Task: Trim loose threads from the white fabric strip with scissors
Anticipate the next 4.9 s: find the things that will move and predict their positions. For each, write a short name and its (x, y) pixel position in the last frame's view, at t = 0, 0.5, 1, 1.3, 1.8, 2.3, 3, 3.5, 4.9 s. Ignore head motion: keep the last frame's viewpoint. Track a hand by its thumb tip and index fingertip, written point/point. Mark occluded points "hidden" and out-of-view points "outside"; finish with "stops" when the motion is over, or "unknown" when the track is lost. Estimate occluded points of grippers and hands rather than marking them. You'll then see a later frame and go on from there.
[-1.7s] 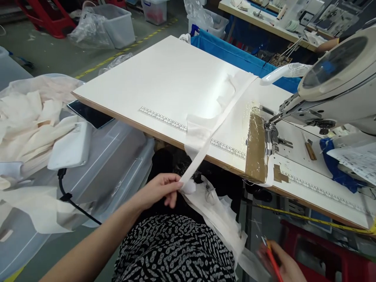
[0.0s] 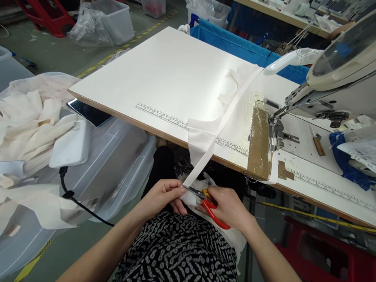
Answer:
red and yellow scissors: (207, 201) (219, 206) (230, 210) (221, 208) (210, 204) (209, 203) (206, 202) (212, 199) (271, 252)
white fabric strip: (222, 230) (205, 206) hidden hidden hidden hidden hidden hidden hidden
white fabric strip: (222, 122) (226, 113) (196, 119) (194, 106) (194, 109) (194, 109) (194, 111) (193, 112) (218, 213)
left hand: (141, 186)/(138, 197) (142, 163)/(141, 154) (108, 179)/(110, 178) (143, 193)/(139, 199) (142, 186)/(140, 196) (141, 185)/(137, 197) (141, 187)/(138, 198) (141, 187)/(138, 197) (133, 180)/(130, 184)
right hand: (148, 204)/(166, 202) (159, 212)/(175, 212) (169, 214)/(180, 218) (158, 214)/(171, 214) (153, 217)/(168, 211) (151, 214)/(169, 210) (149, 210)/(166, 206) (151, 206)/(167, 204) (209, 256)/(215, 258)

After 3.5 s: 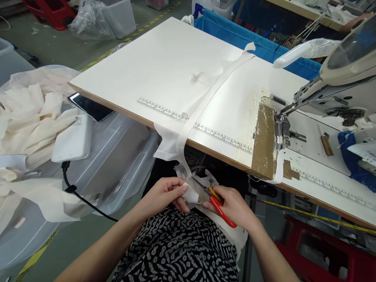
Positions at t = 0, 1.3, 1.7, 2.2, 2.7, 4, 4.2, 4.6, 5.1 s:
red and yellow scissors: (214, 198) (274, 253) (213, 201) (212, 198) (213, 199) (224, 208) (235, 215) (222, 207) (215, 201)
white fabric strip: (198, 108) (221, 213) (221, 220) (223, 225) (224, 228) (207, 204) hidden hidden hidden
white fabric strip: hidden (217, 107) (219, 110) (217, 111) (218, 111) (222, 105) (205, 101) (212, 111) (215, 113)
left hand: (143, 184)/(140, 195) (135, 177)/(132, 180) (140, 182)/(140, 190) (141, 182)/(140, 191) (141, 183)/(138, 194) (147, 155)/(145, 157) (107, 165)/(106, 167) (144, 190)/(141, 194) (148, 181)/(145, 190)
right hand: (153, 203)/(169, 202) (210, 253)/(215, 255) (155, 210)/(170, 205) (153, 203)/(171, 199) (153, 202)/(171, 201) (162, 211)/(177, 213) (171, 210)/(182, 216) (159, 209)/(174, 211) (156, 210)/(169, 207)

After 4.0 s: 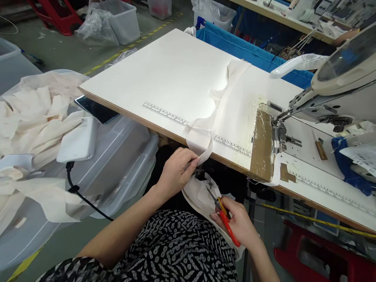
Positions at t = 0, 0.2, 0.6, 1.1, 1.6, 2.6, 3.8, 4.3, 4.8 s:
red and yellow scissors: (222, 211) (232, 218) (220, 210) (213, 204) (212, 204) (209, 202) (362, 277) (248, 240) (217, 207)
white fabric strip: (219, 111) (203, 107) (210, 116) (212, 119) (212, 118) (213, 120) (224, 205) (221, 220) (225, 230)
white fabric strip: hidden hidden hidden hidden hidden hidden (238, 93) (229, 118) (226, 119)
left hand: (148, 158)/(146, 160) (108, 167)/(106, 169) (145, 192)/(141, 196) (149, 183)/(145, 192) (146, 183)/(141, 193) (147, 185)/(142, 196) (146, 128)/(141, 132) (150, 187)/(146, 192) (146, 184)/(143, 194)
right hand: (162, 214)/(176, 215) (171, 212)/(182, 219) (159, 212)/(173, 214) (156, 212)/(169, 209) (154, 213)/(171, 209) (151, 205)/(168, 204) (264, 250)/(265, 268) (185, 233)/(189, 238) (157, 212)/(174, 207)

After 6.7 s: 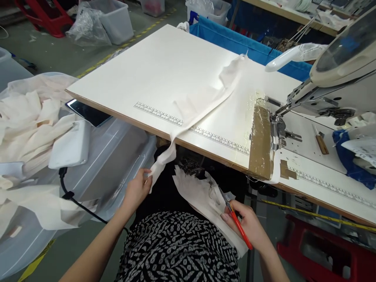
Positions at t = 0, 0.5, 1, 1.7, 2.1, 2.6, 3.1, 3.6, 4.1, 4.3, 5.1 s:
red and yellow scissors: (231, 211) (215, 203) (207, 198) (208, 199) (205, 196) (217, 201) (336, 243) (282, 251) (212, 202) (209, 199) (205, 195)
white fabric strip: (200, 110) (195, 108) (194, 109) (194, 109) (194, 109) (199, 110) (210, 187) (224, 218) (222, 224) stops
white fabric strip: hidden hidden hidden hidden hidden hidden hidden (214, 109) (211, 109) (209, 109) (206, 110)
left hand: (108, 173)/(107, 172) (139, 188)/(135, 196) (138, 182)/(138, 192) (139, 183)/(135, 194) (139, 185)/(136, 195) (155, 159)/(151, 157) (157, 87)/(154, 90) (140, 187)/(140, 190) (137, 187)/(137, 195) (136, 186)/(135, 195) (136, 186)/(134, 197)
right hand: (170, 214)/(183, 217) (155, 211)/(169, 210) (150, 211)/(168, 206) (151, 205)/(169, 203) (153, 199)/(167, 200) (154, 196)/(159, 199) (244, 228)/(238, 232) (208, 247)/(212, 245) (153, 212)/(170, 206) (151, 211)/(168, 203) (150, 202)/(168, 200)

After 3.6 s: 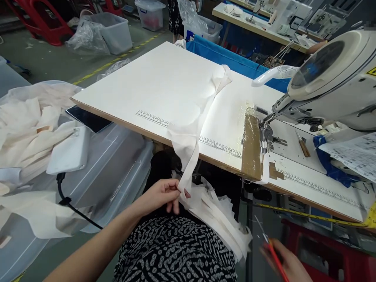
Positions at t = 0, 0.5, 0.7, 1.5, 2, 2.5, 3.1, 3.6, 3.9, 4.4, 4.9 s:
red and yellow scissors: (271, 247) (205, 203) (203, 200) (199, 197) (196, 196) (209, 202) (215, 205) (206, 201) (204, 201) stops
white fabric strip: (217, 218) (216, 223) (214, 221) (213, 222) (213, 223) (197, 204) hidden hidden hidden hidden hidden
white fabric strip: (203, 118) (200, 118) (198, 117) (196, 118) (196, 119) (196, 116) (196, 128) stops
left hand: (138, 191)/(137, 194) (135, 190)/(135, 199) (134, 190)/(133, 199) (134, 190)/(132, 201) (134, 191)/(133, 202) (134, 167)/(131, 159) (132, 198)/(136, 197) (142, 188)/(140, 196) (140, 186)/(137, 197) (140, 186)/(136, 198) (141, 189)/(137, 200)
right hand: (204, 250)/(208, 248) (150, 215)/(167, 209) (148, 214)/(165, 206) (147, 206)/(165, 203) (145, 202)/(158, 201) (155, 210)/(171, 210) (160, 213)/(171, 215) (153, 214)/(166, 210) (151, 217)/(166, 211) (149, 214)/(167, 210) (148, 211)/(164, 207)

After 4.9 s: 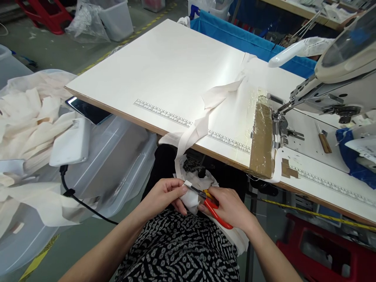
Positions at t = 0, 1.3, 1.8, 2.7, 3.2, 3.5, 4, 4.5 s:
red and yellow scissors: (208, 200) (218, 211) (322, 247) (221, 215) (213, 208) (213, 210) (209, 208) (222, 213)
white fabric strip: (204, 118) (197, 137) (219, 211) (230, 236) (234, 241) (236, 244) (234, 242) (203, 205)
white fabric strip: hidden hidden (239, 113) (237, 126) (231, 129) (231, 127) (229, 128) (234, 118)
left hand: (143, 185)/(139, 195) (164, 87)/(159, 92) (140, 141)/(134, 149) (143, 194)/(140, 201) (142, 192)/(138, 201) (141, 194)/(139, 202) (142, 194)/(139, 203) (138, 181)/(137, 170)
right hand: (150, 206)/(167, 202) (158, 201)/(163, 206) (227, 217)/(216, 215) (161, 222)/(175, 218) (153, 213)/(170, 208) (152, 211)/(171, 209) (149, 209)/(165, 205) (161, 213)/(177, 214)

